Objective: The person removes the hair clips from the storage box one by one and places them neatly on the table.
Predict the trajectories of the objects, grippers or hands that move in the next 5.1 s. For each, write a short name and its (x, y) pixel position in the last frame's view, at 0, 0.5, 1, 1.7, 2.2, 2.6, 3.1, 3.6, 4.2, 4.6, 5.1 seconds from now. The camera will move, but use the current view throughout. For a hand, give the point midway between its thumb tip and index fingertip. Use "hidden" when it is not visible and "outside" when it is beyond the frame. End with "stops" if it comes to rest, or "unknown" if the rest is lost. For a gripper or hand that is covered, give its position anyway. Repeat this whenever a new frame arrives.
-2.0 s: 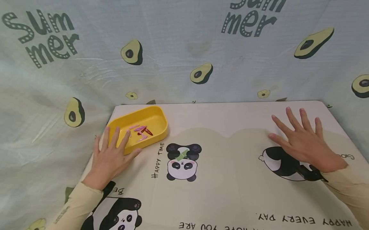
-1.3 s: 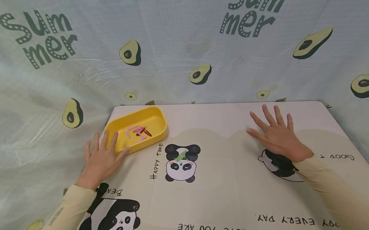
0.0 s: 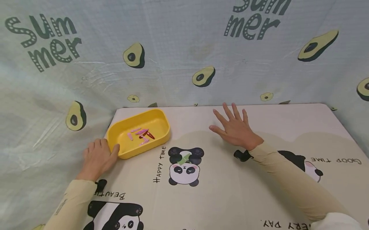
yellow plastic storage box: (139, 133) (139, 133) (139, 133) (139, 133) (139, 134) (139, 133) (144, 135) (151, 138) (160, 141) (166, 143) (176, 145)
left hand: (110, 146) (107, 146) (108, 145) (107, 145) (107, 145) (108, 145) (112, 146) (118, 147) (127, 148) (132, 149) (141, 151)

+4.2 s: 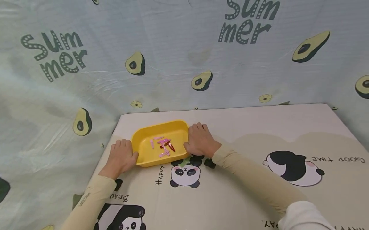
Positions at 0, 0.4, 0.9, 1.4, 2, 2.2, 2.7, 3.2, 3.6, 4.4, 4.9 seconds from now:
yellow plastic storage box: (161, 144) (166, 145) (175, 147) (185, 150) (195, 154) (197, 156) (206, 161) stops
left hand: (130, 151) (134, 151) (142, 153) (151, 154) (160, 159) (162, 160) (168, 163) (169, 163) (171, 158) stops
right hand: (188, 138) (193, 142) (203, 145) (214, 149) (226, 155) (230, 158) (240, 166) (240, 166) (237, 160) (221, 129) (207, 130)

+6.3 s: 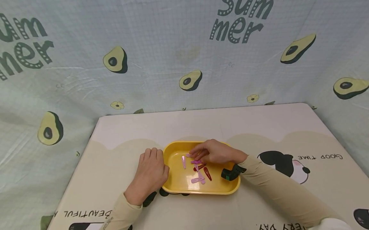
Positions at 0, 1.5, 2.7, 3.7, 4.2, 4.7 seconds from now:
pink hair clip: (197, 162) (198, 165) (199, 165) (197, 158) (206, 147) (217, 136)
right hand: (193, 158) (196, 164) (193, 164) (193, 156) (200, 145) (213, 134)

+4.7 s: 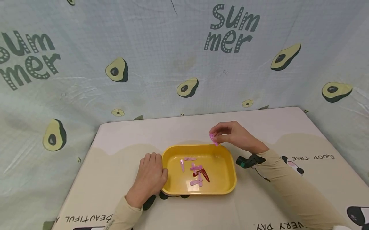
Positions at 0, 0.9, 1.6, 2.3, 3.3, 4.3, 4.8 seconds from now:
pink hair clip: (213, 139) (229, 132) (233, 136) (235, 142) (235, 145) stops
right hand: (210, 137) (225, 131) (230, 135) (232, 140) (233, 142) (232, 141) (233, 138)

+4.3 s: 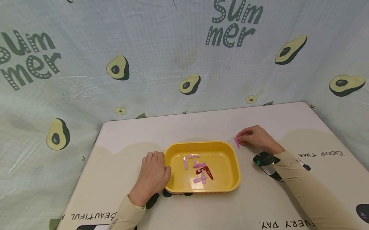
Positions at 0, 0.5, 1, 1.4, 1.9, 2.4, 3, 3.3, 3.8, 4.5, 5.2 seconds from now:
right hand: (235, 138) (237, 135) (233, 129) (226, 128) (217, 133) (210, 143) (207, 154) (205, 158) (203, 164) (203, 165) (202, 167)

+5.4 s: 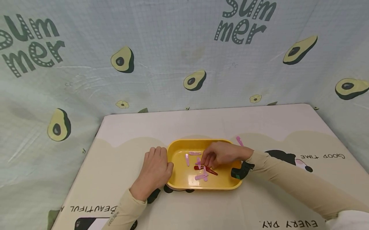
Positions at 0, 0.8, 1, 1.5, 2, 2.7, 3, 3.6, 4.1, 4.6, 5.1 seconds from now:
red hair clip: (212, 171) (212, 171) (212, 171) (211, 169) (210, 170) (209, 168) (208, 166) (211, 161) (220, 153) (229, 146) (236, 142)
right hand: (205, 167) (204, 170) (204, 170) (203, 169) (202, 169) (202, 166) (202, 164) (206, 158) (214, 150) (224, 143) (233, 138)

